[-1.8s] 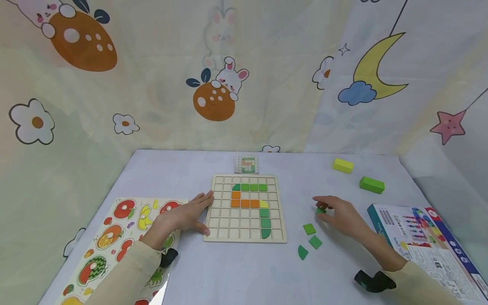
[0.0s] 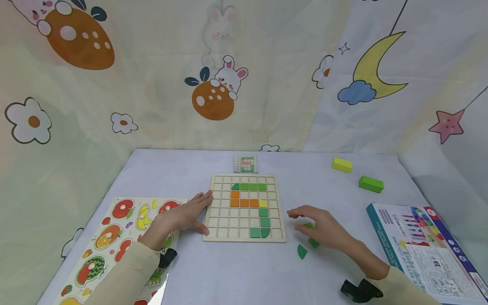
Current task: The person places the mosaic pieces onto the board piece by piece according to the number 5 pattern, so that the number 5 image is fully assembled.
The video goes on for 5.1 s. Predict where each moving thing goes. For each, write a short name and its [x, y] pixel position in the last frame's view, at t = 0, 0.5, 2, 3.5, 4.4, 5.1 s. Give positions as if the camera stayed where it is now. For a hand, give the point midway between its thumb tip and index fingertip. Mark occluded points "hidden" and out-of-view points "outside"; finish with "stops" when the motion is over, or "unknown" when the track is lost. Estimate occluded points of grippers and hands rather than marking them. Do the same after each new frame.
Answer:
green square mosaic tile: [314, 243] [314, 243] [284, 228] [244, 233] stops
green quarter-circle mosaic tile: [302, 252] [302, 252] [302, 252] [300, 251] [289, 237] [233, 230]
right hand: [293, 223] [316, 240] [284, 228] [296, 246] [285, 239] [227, 232]

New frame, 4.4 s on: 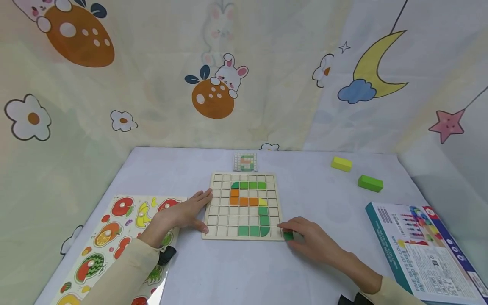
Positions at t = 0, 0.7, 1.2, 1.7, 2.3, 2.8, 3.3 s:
green quarter-circle mosaic tile: [288, 236] [233, 228] stops
lime green square mosaic tile: [306, 231] [306, 231] [306, 231] [306, 232] [307, 233] [280, 221] [234, 220]
right hand: [285, 237] [227, 230] [230, 230] [282, 220] [306, 235] [279, 223] [231, 222]

